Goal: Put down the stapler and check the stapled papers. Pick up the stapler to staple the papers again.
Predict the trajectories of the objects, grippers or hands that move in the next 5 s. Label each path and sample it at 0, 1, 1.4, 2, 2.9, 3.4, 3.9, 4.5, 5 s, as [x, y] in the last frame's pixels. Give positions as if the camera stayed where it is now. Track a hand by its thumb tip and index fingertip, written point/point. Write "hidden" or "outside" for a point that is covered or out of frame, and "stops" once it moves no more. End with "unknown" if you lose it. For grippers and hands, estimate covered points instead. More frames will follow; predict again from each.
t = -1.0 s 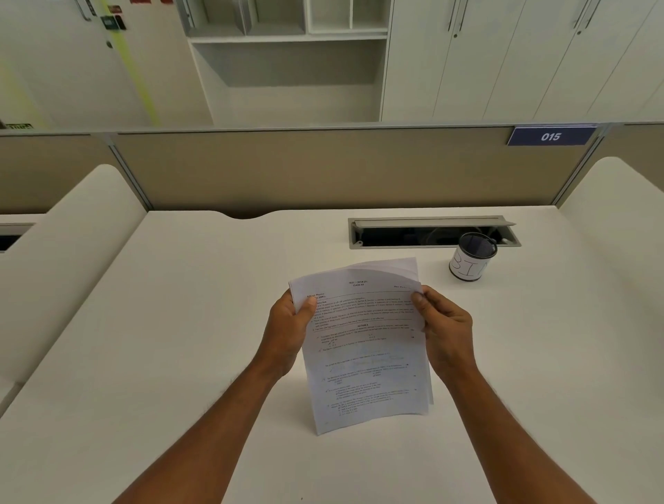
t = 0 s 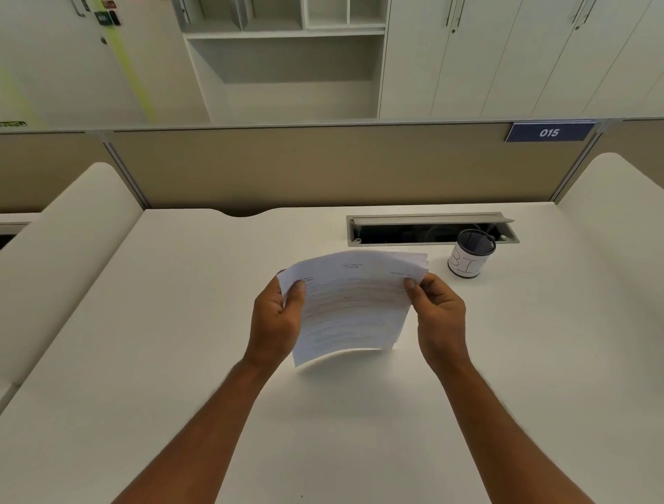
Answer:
stack of printed white papers: [351, 308] [347, 338] [343, 354] [332, 362] [306, 374] [310, 375] [313, 377] [311, 375] [308, 373]
small blue and silver stapler: hidden [466, 369] [466, 369] [466, 369] [434, 357] [403, 300] [385, 322] [377, 301] [372, 305]
left hand: [300, 282]/[307, 268] [292, 285]/[288, 273] [295, 292]/[281, 265] [289, 282]/[295, 281] [309, 302]/[314, 281] [313, 302]/[324, 291] [317, 302]/[327, 289] [321, 303]/[331, 291] [327, 309]/[339, 295]
right hand: [407, 282]/[401, 274] [397, 304]/[389, 297] [403, 293]/[391, 293] [407, 304]/[393, 309] [435, 350]/[433, 353] [412, 310]/[396, 304] [388, 327]/[373, 307] [372, 302]/[368, 295] [355, 316]/[354, 296]

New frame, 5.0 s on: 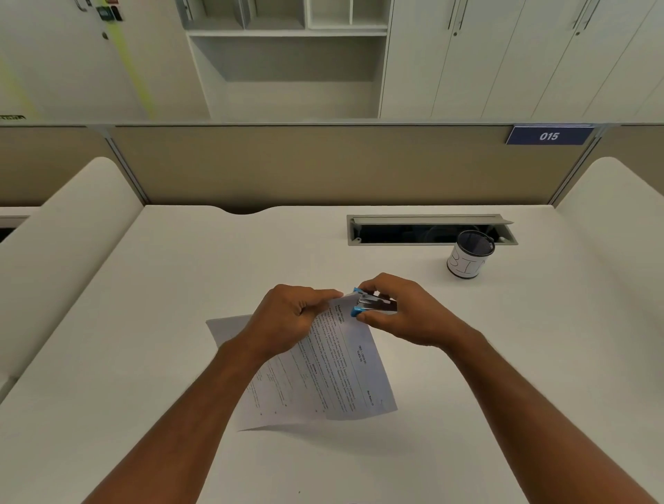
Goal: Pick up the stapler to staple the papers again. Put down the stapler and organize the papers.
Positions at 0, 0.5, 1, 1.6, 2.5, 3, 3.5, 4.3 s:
stack of printed white papers: [308, 369] [305, 363] [303, 362] [304, 360] [335, 340] [348, 319] [348, 308] [352, 325]
small blue and silver stapler: [373, 302] [370, 302] [369, 302] [369, 300] [448, 329] [455, 341] [463, 354] [463, 354]
left hand: [328, 306]/[340, 292] [328, 303]/[340, 290] [327, 303]/[339, 290] [329, 304]/[342, 290] [299, 276]/[309, 277] [299, 274]/[306, 271] [285, 263]/[294, 260] [306, 358]/[305, 345]
right hand: [356, 313]/[355, 294] [354, 308]/[350, 296] [354, 308]/[350, 296] [354, 306]/[350, 299] [442, 333]/[449, 341] [440, 339]/[444, 304] [394, 332]/[386, 326] [398, 352]/[393, 357]

